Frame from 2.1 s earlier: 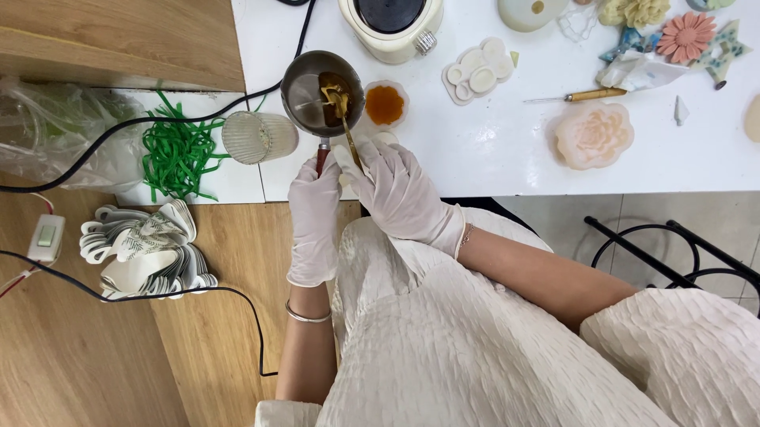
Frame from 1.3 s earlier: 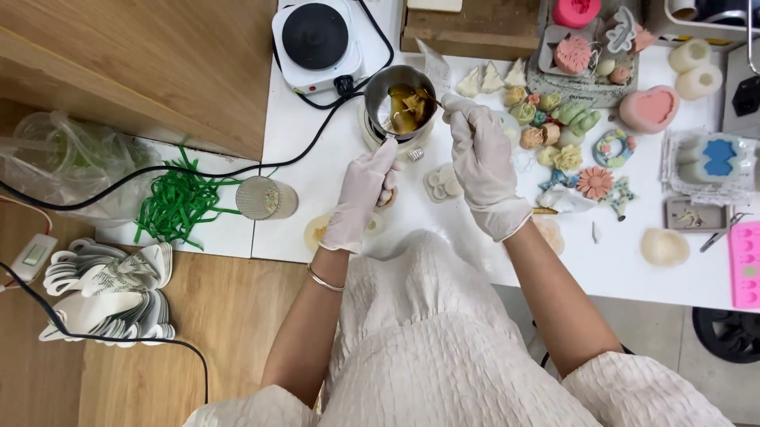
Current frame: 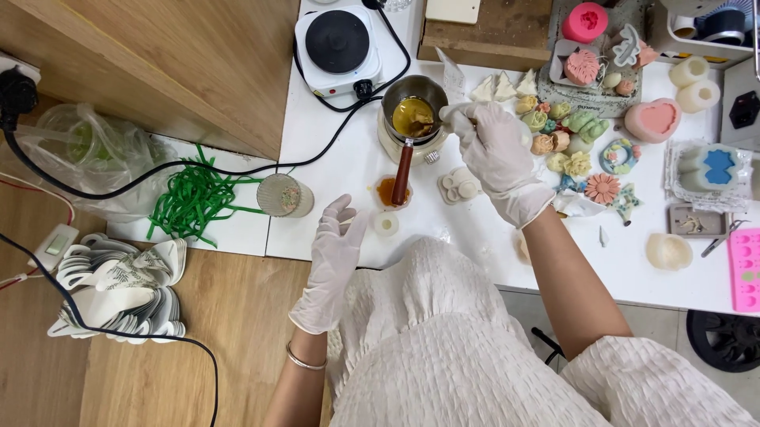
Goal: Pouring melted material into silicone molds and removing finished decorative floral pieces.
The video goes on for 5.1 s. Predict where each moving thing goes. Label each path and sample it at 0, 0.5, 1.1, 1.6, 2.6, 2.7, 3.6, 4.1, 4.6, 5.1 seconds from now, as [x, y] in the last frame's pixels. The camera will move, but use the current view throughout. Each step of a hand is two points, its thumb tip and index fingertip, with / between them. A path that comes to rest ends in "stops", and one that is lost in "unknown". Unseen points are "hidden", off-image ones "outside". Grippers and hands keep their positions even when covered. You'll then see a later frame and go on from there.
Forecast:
gold stirring spoon: [432, 123] [437, 105] [438, 118] [426, 128] [429, 127] [447, 113] [436, 129] stops
small pointed gray scraper: [603, 236] [603, 236] [603, 236] [603, 236] [603, 236] [603, 236] [603, 236] [598, 219] [358, 206] hidden
left hand: [363, 217]/[346, 197] [363, 225]/[351, 205] [361, 229]/[350, 211] [360, 230]/[347, 211] [355, 234]/[342, 216] [357, 235]/[343, 216] [377, 248]/[364, 234] [366, 255]/[357, 248] [339, 242]/[331, 233] [320, 245]/[317, 236]
right hand: [459, 118]/[452, 114] [467, 119]/[459, 112] [456, 118]/[451, 115] [455, 120]/[446, 118] [455, 121]/[446, 121] [465, 115]/[457, 110] [636, 238]/[645, 233] [598, 222]/[590, 223] [353, 221]/[353, 205] [369, 214]/[371, 211]

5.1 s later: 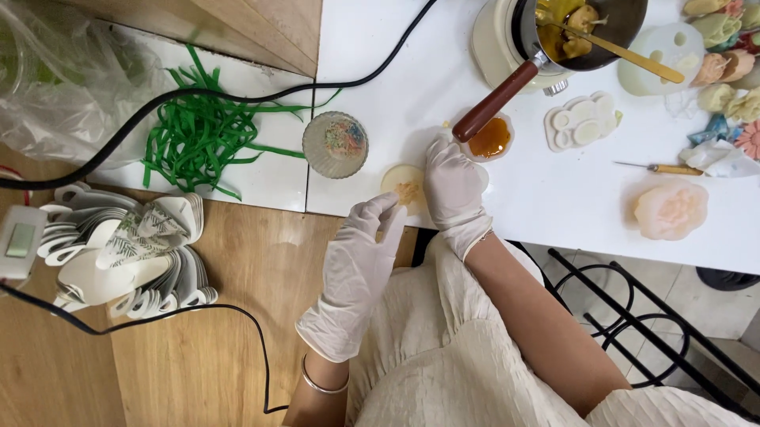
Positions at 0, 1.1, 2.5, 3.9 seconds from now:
small pointed gray scraper: hidden hidden [441, 170] [441, 150]
small white cylindrical silicone mold: hidden [484, 186] [509, 207] [509, 207]
left hand: [398, 216]/[390, 198] [398, 220]/[390, 204] [432, 257]/[410, 243] [381, 235]/[366, 201]
right hand: [442, 153]/[444, 149] [438, 149]/[444, 150] [447, 180]/[447, 178] [435, 151]/[438, 156]

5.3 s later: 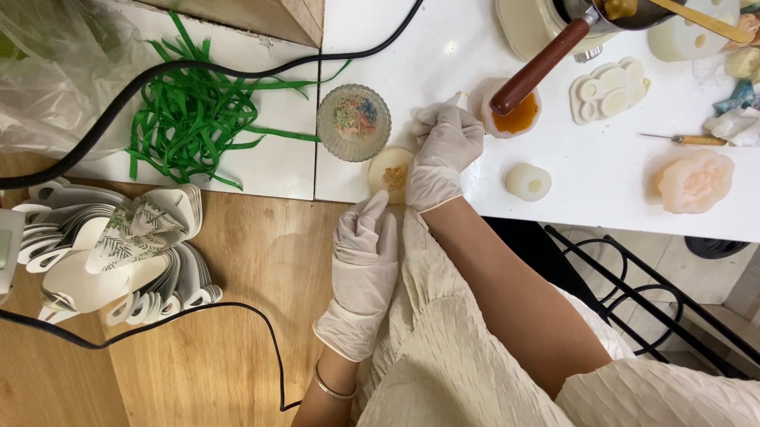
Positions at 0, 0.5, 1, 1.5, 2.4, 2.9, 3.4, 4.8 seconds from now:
small pointed gray scraper: [455, 101] [456, 101] [451, 92] [481, 150] outside hidden hidden [575, 158]
left hand: [390, 224]/[381, 198] [404, 224]/[400, 202] [392, 227]/[386, 203] [459, 191]/[451, 156] outside outside [547, 179]/[531, 161] [521, 237]/[508, 214]
right hand: [446, 101]/[438, 112] [451, 107]/[448, 110] [451, 101]/[442, 103] [510, 162]/[495, 154] outside outside [604, 161]/[603, 148] [582, 117]/[582, 48]

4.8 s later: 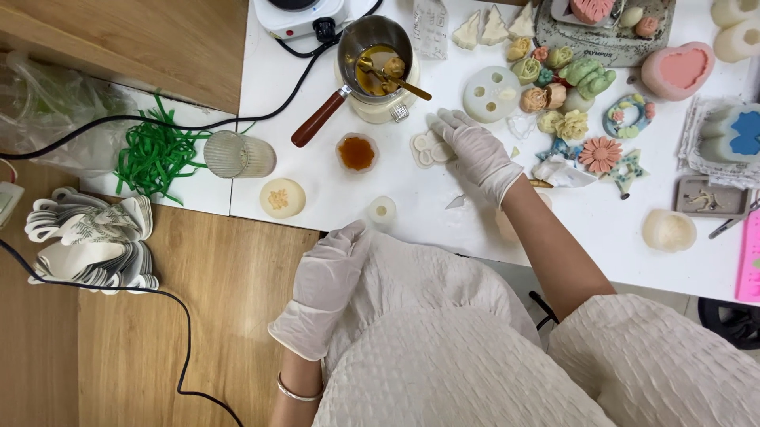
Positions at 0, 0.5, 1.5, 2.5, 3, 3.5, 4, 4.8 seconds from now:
white multi-cavity silicone mold: [431, 147] [470, 157] [616, 232] [681, 263] [663, 257] [706, 252] [722, 254] [724, 256]
left hand: [365, 246]/[359, 228] [345, 240]/[358, 216] [584, 225]/[569, 206] [682, 223]/[660, 220] [651, 225]/[656, 215] [722, 197]/[699, 199] [745, 204]/[721, 208] outside/[738, 221]
right hand: [454, 167]/[429, 116] [463, 178]/[484, 134] [670, 254]/[637, 237] [729, 246]/[697, 235] [730, 242]/[682, 227] [740, 220]/[710, 232] [741, 223]/[708, 213] [727, 240]/[714, 218]

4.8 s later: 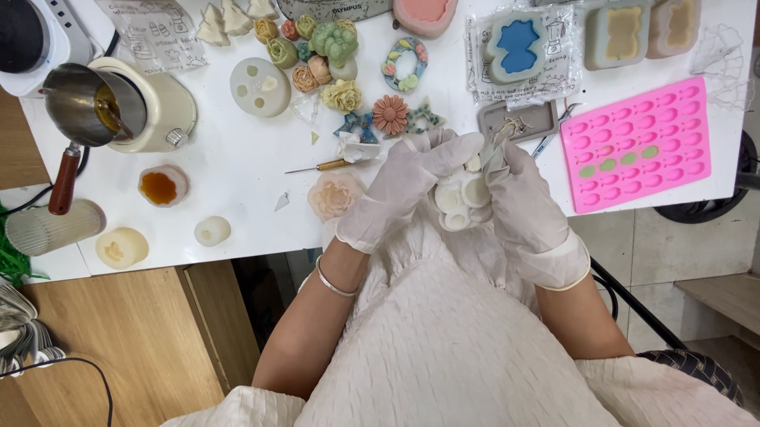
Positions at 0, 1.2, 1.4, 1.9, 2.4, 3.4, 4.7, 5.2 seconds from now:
white multi-cavity silicone mold: [462, 193] [438, 146] [433, 142] [380, 152] [343, 155] [388, 138] [369, 132] [359, 113]
small cream wax flower bud: hidden [476, 153] [467, 135] [416, 72] hidden hidden hidden hidden
left hand: [466, 140]/[472, 151] [438, 109]/[435, 131] [418, 116]/[419, 131] [336, 125]/[354, 127] [296, 143]/[312, 146] [365, 124]/[378, 121] [352, 110]/[348, 108] [352, 96]/[341, 95]
right hand: [491, 166]/[488, 143] [447, 143]/[458, 117] [462, 144]/[469, 123] [416, 87]/[421, 55] outside [396, 106]/[386, 110] [357, 147]/[369, 94] [363, 125]/[364, 105]

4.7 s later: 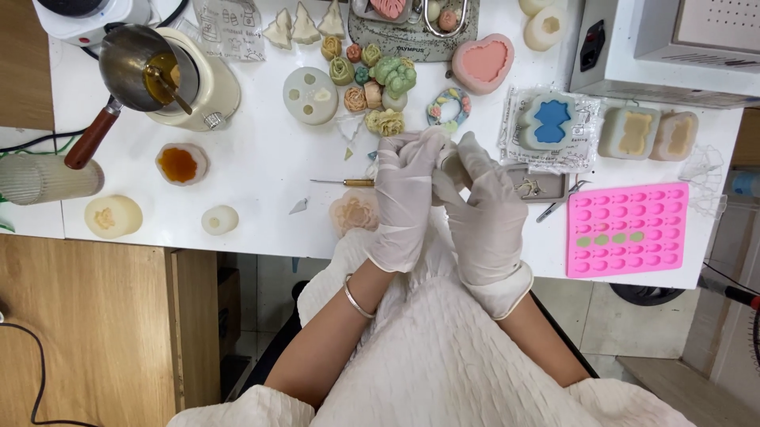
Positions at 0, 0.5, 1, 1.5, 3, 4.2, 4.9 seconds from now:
white multi-cavity silicone mold: [446, 166] [436, 146] [389, 150] [379, 150] [445, 157] [432, 132] [425, 132]
small cream wax flower bud: hidden hidden [496, 6] outside hidden hidden hidden
left hand: [435, 142]/[426, 138] [434, 129]/[416, 124] [365, 124]/[381, 122] [357, 116]/[375, 119] [436, 169]/[428, 154] [434, 140]/[435, 149] [426, 135]/[428, 143]
right hand: [436, 177]/[465, 135] [444, 159]/[444, 140] [506, 0]/outside outside [466, 168]/[474, 129] [440, 164]/[455, 127] [435, 159]/[445, 133]

